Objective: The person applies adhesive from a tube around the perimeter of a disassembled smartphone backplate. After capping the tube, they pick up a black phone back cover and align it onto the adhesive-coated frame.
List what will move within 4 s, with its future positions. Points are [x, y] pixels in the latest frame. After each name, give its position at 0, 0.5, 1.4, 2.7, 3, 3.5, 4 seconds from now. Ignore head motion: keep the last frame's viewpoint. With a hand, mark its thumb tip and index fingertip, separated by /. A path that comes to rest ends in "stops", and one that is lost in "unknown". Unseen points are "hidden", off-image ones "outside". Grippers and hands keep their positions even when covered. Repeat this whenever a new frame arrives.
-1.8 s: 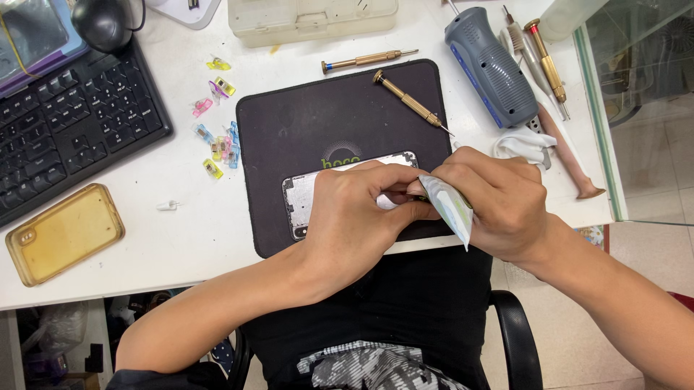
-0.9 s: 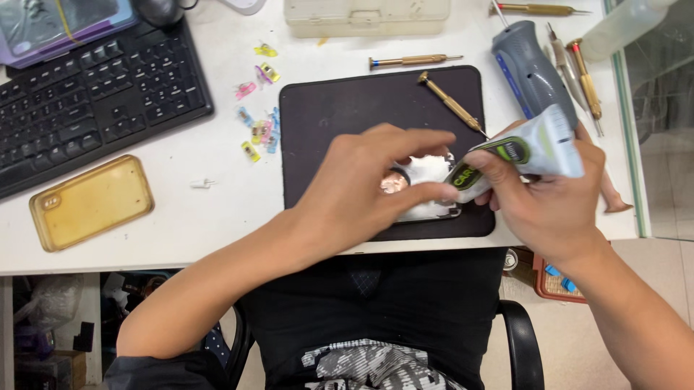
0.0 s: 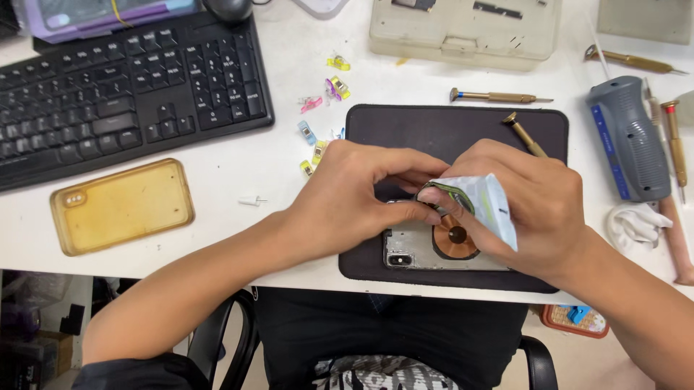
white and green adhesive tube: [461, 205] [449, 214] [437, 216] [435, 207] [439, 208] [442, 203] [447, 198]
left hand: [438, 220]/[452, 170] [431, 214]/[433, 182] [412, 214]/[416, 184] [410, 204]/[418, 182] [417, 206]/[423, 178] [420, 198]/[428, 172] [432, 195]/[432, 174]
right hand: [424, 194]/[440, 184] [417, 209]/[423, 181] [411, 205]/[408, 181] [402, 199]/[410, 173] [415, 200]/[415, 173] [409, 197]/[418, 166] [415, 193]/[425, 169]

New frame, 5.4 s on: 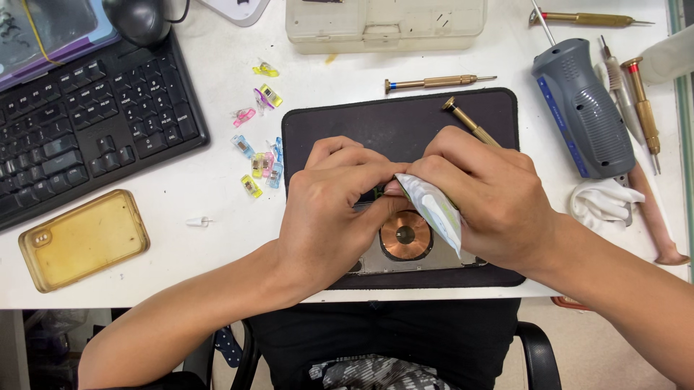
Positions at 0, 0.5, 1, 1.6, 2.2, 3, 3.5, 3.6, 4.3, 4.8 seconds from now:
white and green adhesive tube: [424, 204] [430, 202] [434, 204] [442, 203] [446, 201] [458, 202] [464, 201] [466, 201] [486, 202] [496, 204]
left hand: [402, 197]/[402, 186] [410, 194]/[412, 173] [413, 197]/[419, 169] [419, 195]/[426, 170] [423, 189]/[428, 171] [433, 189]/[444, 168] [441, 190]/[452, 164] [442, 190]/[453, 164] [460, 188]/[464, 173] [474, 193]/[474, 176]
right hand: [394, 200]/[400, 175] [399, 197]/[407, 171] [406, 196]/[415, 171] [417, 191]/[424, 167] [421, 188]/[431, 161] [434, 191]/[444, 163] [440, 188]/[453, 163] [443, 186]/[453, 159] [456, 192]/[470, 162] [462, 200]/[476, 165]

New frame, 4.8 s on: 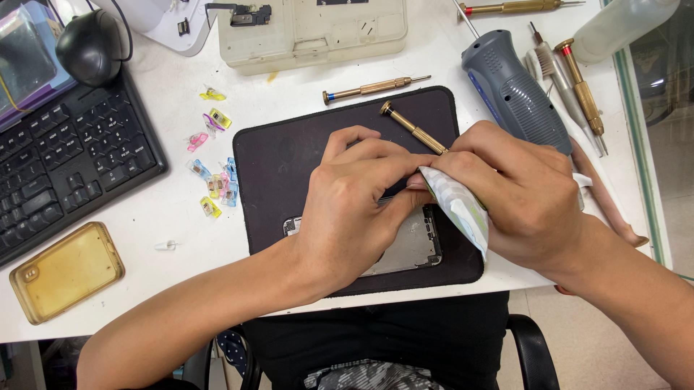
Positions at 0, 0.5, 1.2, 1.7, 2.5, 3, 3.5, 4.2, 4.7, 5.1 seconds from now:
white and green adhesive tube: [449, 202] [458, 203] [454, 204] [457, 207] [456, 220] [458, 236] [469, 237] [465, 250] [463, 191] [453, 183]
left hand: [429, 193]/[427, 176] [435, 193]/[439, 170] [429, 197]/[435, 171] [433, 199]/[437, 175] [430, 206]/[435, 188] [437, 224]/[439, 201] [449, 250]/[447, 210] [441, 252]/[445, 215] [437, 220]/[433, 186] [429, 209]/[426, 179]
right hand: [414, 201]/[424, 165] [422, 201]/[433, 168] [416, 204]/[429, 174] [420, 202]/[433, 174] [420, 216]/[435, 187] [422, 230]/[435, 201] [446, 222]/[448, 197] [429, 247]/[443, 214] [426, 229]/[446, 185] [411, 182]/[439, 162]

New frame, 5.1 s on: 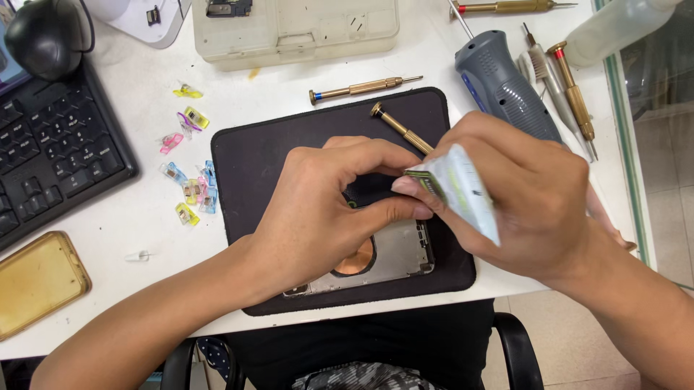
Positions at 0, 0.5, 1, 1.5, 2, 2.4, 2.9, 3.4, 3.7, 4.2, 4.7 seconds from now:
white and green adhesive tube: [447, 188] [456, 202] [457, 199] [459, 203] [463, 208] [462, 209] [459, 217] [462, 230] [461, 232] [466, 240] [470, 249]
left hand: [421, 215]/[417, 182] [434, 211]/[428, 190] [435, 210]/[430, 195] [435, 213]/[430, 198] [435, 216]/[432, 196] [437, 220]/[431, 197] [432, 224]/[430, 207] [439, 232]/[434, 216] [440, 238]/[432, 219] [440, 246]/[434, 225] [446, 256]/[437, 235]
right hand: [402, 187]/[433, 167] [409, 197]/[440, 173] [411, 200]/[437, 176] [413, 200]/[436, 178] [416, 210]/[441, 185] [417, 210]/[441, 188] [417, 219]/[438, 199] [425, 230]/[439, 205] [426, 231]/[442, 206] [429, 239]/[447, 213] [437, 245]/[447, 218]

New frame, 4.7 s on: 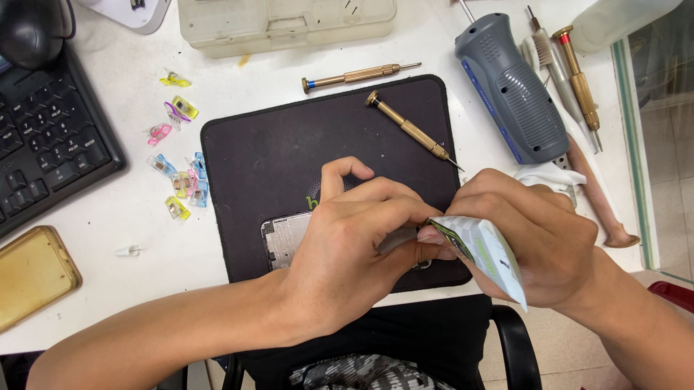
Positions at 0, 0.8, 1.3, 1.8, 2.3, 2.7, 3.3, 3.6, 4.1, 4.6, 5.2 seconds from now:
white and green adhesive tube: [468, 247] [468, 268] [455, 263] [444, 246] [448, 211] [458, 207] [451, 218] [453, 216] [446, 201] [443, 181] [444, 166]
left hand: [443, 254]/[435, 233] [436, 267]/[427, 247] [426, 264]/[420, 246] [426, 249]/[413, 234] [426, 228]/[416, 219] [438, 252]/[417, 218] [438, 270]/[433, 214] [441, 261]/[439, 215] [439, 234]/[437, 204] [432, 214]/[433, 184] [431, 197]/[433, 171]
right hand: [434, 243]/[445, 215] [430, 260]/[443, 231] [418, 259]/[432, 228] [407, 242]/[418, 209] [400, 223]/[424, 199] [434, 216]/[443, 187] [438, 206]/[451, 184] [438, 210]/[457, 191] [437, 190]/[441, 172] [428, 169]/[435, 156] [431, 149]/[438, 144]

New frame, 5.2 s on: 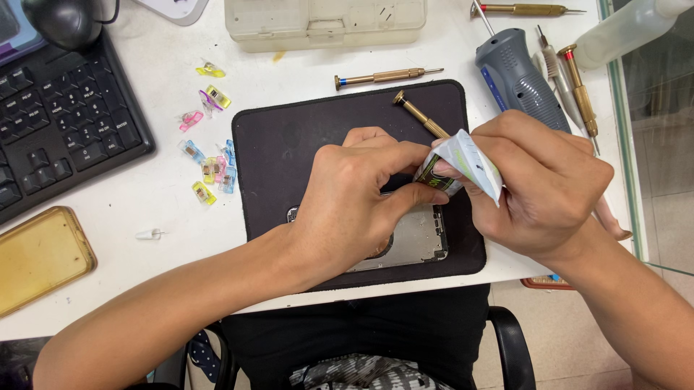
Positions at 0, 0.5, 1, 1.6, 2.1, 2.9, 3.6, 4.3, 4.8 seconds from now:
white and green adhesive tube: [452, 168] [461, 179] [459, 214] [453, 171] [453, 164] [450, 214] [450, 235] [443, 233] [439, 209]
left hand: [439, 196]/[442, 173] [449, 210]/[451, 182] [449, 242]/[445, 213] [441, 201]/[443, 175] [438, 195]/[441, 169] [433, 241]/[439, 202] [434, 257]/[433, 227] [427, 257]/[432, 221] [430, 235]/[425, 212]
right hand: [441, 152]/[447, 148] [452, 161]/[457, 154] [445, 201]/[453, 188] [446, 155]/[455, 148] [447, 146]/[456, 138] [450, 193]/[445, 184] [445, 217]/[446, 208] [435, 219]/[439, 202] [434, 192]/[433, 182]

